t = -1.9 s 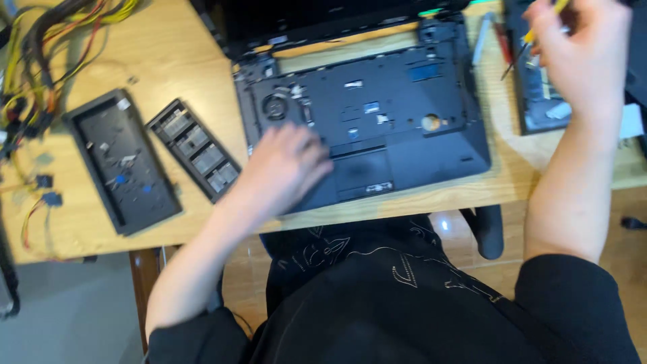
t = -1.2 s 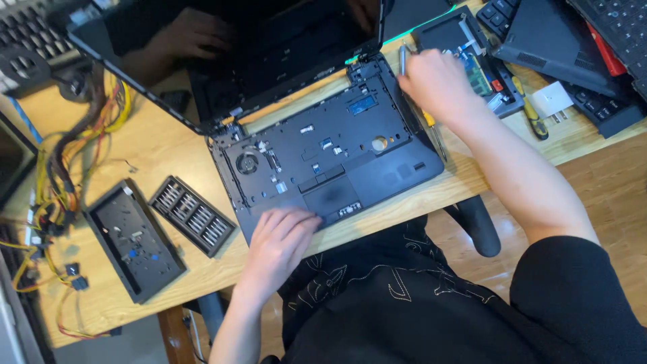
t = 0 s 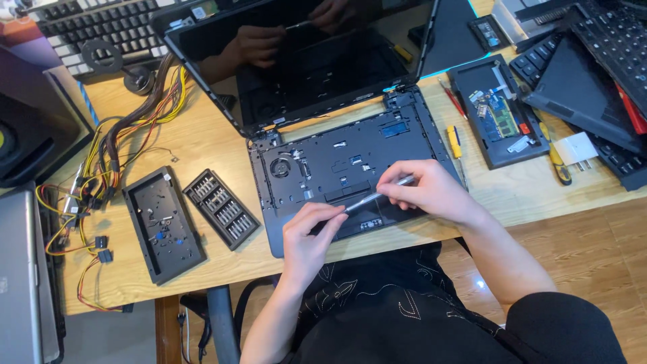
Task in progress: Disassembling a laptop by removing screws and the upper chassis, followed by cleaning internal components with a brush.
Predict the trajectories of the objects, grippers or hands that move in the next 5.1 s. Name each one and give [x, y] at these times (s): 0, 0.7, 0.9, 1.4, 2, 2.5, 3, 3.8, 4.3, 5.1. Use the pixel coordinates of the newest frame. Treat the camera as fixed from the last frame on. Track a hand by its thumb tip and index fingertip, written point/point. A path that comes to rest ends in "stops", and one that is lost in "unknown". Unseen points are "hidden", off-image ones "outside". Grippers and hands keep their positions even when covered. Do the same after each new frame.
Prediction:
silver precision screwdriver: [376, 195] [341, 166] [317, 176] [303, 180] [299, 177] [289, 177] [289, 177] stops
left hand: [342, 217]/[340, 209] [321, 220]/[316, 204] [320, 220]/[315, 203] [320, 219]/[315, 202] [306, 208]/[301, 195] [304, 200]/[295, 180] [306, 198]/[293, 181] [305, 198]/[294, 181] [306, 198]/[294, 181] [307, 193]/[300, 182]
right hand: [383, 190]/[380, 189] [347, 167]/[347, 157] [324, 175]/[324, 167] [312, 179]/[314, 170] [290, 169]/[295, 153] [298, 179]/[297, 169] [300, 177]/[291, 166] [299, 174]/[288, 162] [303, 172]/[286, 164] [293, 187]/[287, 164]

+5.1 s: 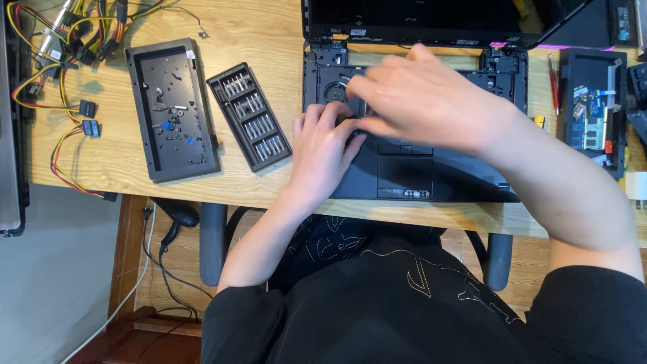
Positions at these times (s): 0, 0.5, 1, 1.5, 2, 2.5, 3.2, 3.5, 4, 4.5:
black laptop palmrest cover: [412, 150] [412, 150] [412, 150] [412, 150] [412, 150] [412, 150] [412, 150] [412, 150] [452, 131] [450, 125]
silver precision screwdriver: [364, 109] [378, 112] [393, 115] [480, 135] [470, 145] [462, 154] [466, 153] [500, 146] [611, 67] [455, 67]
left hand: [360, 138]/[358, 123] [360, 136]/[359, 127] [361, 136]/[358, 130] [360, 132]/[349, 127] [382, 152]/[385, 142] [317, 122]/[313, 112] [158, 78]/[153, 74] [232, 58]/[230, 57] [341, 80]/[342, 68] [350, 73]/[345, 59]
right hand: [362, 129]/[363, 98] [373, 125]/[364, 110] [403, 124]/[399, 109] [499, 139]/[491, 127] [478, 150]/[474, 140] [476, 153]/[472, 145] [477, 157]/[471, 147] [506, 124]/[501, 147] [591, 80]/[576, 87] [448, 72]/[452, 70]

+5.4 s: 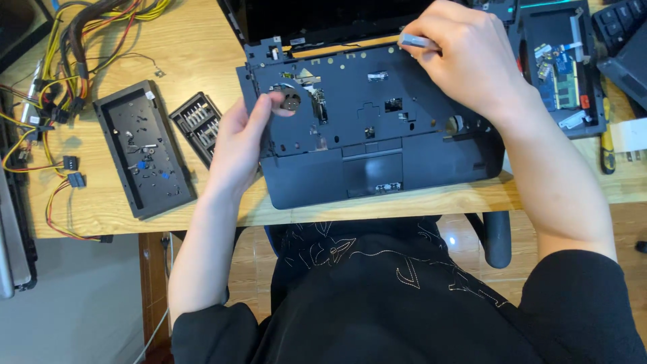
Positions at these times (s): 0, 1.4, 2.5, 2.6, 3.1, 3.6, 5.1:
black laptop palmrest cover: [376, 115] [368, 121] [380, 128] [377, 134] [391, 130] [477, 145] [412, 152]
silver precision screwdriver: [417, 41] [571, 88] [554, 129] [557, 136] [572, 144] outside [629, 215]
left hand: [264, 98]/[280, 97] [217, 117]/[241, 104] [335, 183]/[367, 161] [336, 163]/[353, 151] [322, 189]/[348, 160] [250, 180]/[309, 177] [273, 160]/[268, 136]
right hand: [412, 43]/[412, 38] [531, 74]/[521, 76] [528, 119]/[504, 120] [529, 126]/[506, 121] [545, 130]/[521, 128] outside/[633, 155] [582, 188]/[585, 173]

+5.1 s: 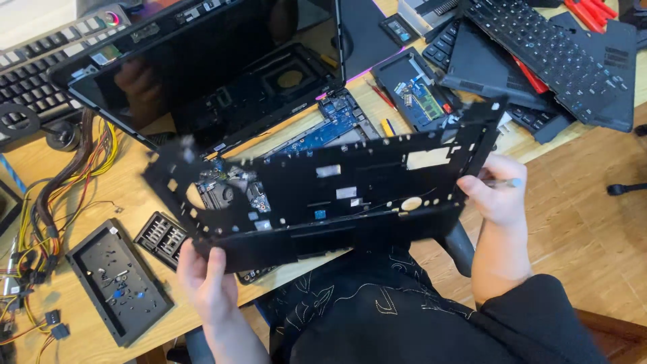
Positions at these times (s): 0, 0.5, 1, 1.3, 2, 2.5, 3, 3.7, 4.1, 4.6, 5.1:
black laptop palmrest cover: [329, 200] [354, 163] [319, 188] [322, 193] [306, 208] [284, 192] [264, 211] [75, 234] [253, 172] [332, 164] [361, 147]
silver precision screwdriver: [503, 183] hidden hidden hidden hidden [364, 107] [365, 114] [363, 163] [399, 153] [458, 106] [479, 96]
left hand: [220, 249]/[210, 232] [260, 235]/[236, 213] [264, 227]/[222, 226] [271, 219]/[238, 218] [274, 205]/[245, 200] [247, 284]/[208, 274] [308, 269]/[290, 234] [178, 279]/[162, 269] [250, 233]/[234, 214] [239, 237]/[247, 215] [266, 236]/[272, 219]
right hand: [462, 177]/[461, 166] [430, 148]/[430, 156] [368, 150]/[367, 155] [368, 151]/[363, 157] [260, 182]/[251, 189] [341, 109]/[316, 104] [340, 114]/[316, 115] [336, 173]/[319, 177] [374, 160]/[361, 161] [429, 106]/[416, 103] [451, 96]/[441, 99]

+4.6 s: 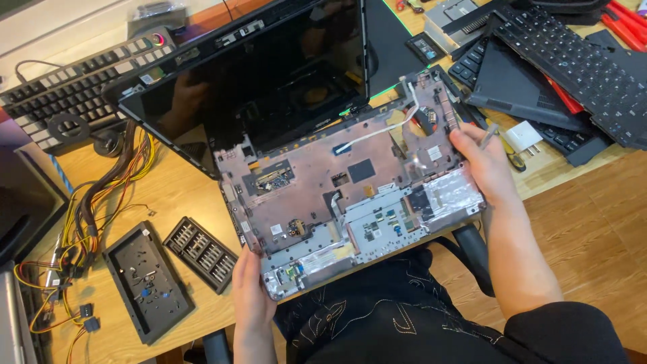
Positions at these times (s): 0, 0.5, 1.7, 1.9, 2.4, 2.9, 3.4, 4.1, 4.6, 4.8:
black laptop palmrest cover: [349, 190] [380, 174] [371, 195] [369, 192] [361, 188] [357, 196] [338, 201] [295, 193] [307, 195] [311, 197]
silver precision screwdriver: [487, 136] [512, 127] [490, 142] [490, 144] [491, 148] [478, 146] [468, 135] [430, 145] [432, 168] [432, 168]
yellow and black brush: [511, 154] [511, 154] [511, 154] [511, 154] [511, 154] [511, 154] [511, 154] [511, 154] [511, 154] [498, 121]
left hand: [251, 258]/[262, 235] [278, 259]/[286, 241] [300, 274]/[294, 238] [276, 262]/[281, 239] [264, 248]/[270, 230] [263, 245]/[270, 232] [260, 250]/[273, 240] [222, 256]/[228, 236] [235, 251]/[238, 233] [238, 250]/[245, 236]
right hand: [455, 136]/[441, 130] [479, 125]/[468, 126] [460, 142]/[451, 130] [460, 142]/[451, 127] [459, 143]/[453, 120] [449, 146]/[442, 133] [456, 142]/[442, 132] [440, 159]/[438, 142] [460, 145]/[462, 136] [497, 137]/[497, 131]

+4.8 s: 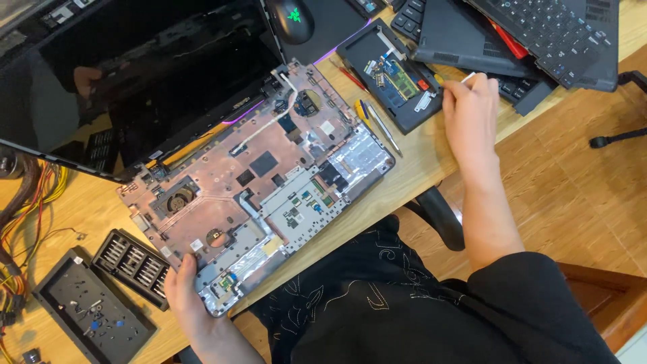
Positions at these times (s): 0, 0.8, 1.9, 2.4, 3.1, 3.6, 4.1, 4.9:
black laptop palmrest cover: [261, 187] [262, 190] [264, 184] [254, 181] [250, 172] [241, 173] [229, 172] [218, 171]
yellow and black brush: [440, 80] [445, 91] [387, 156] [317, 207] [317, 205] [330, 205] [318, 213] [325, 217]
left hand: [186, 261]/[194, 242] [190, 261]/[200, 242] [199, 258]/[204, 239] [202, 260]/[211, 238] [207, 257]/[209, 237] [202, 259]/[203, 239] [197, 262]/[197, 242] [187, 268]/[185, 243]
right hand: [446, 94]/[445, 87] [454, 105]/[454, 98] [415, 170]/[401, 153] [347, 217]/[331, 195] [346, 218]/[329, 197] [350, 220]/[338, 199] [348, 224]/[336, 203] [350, 232]/[338, 213]

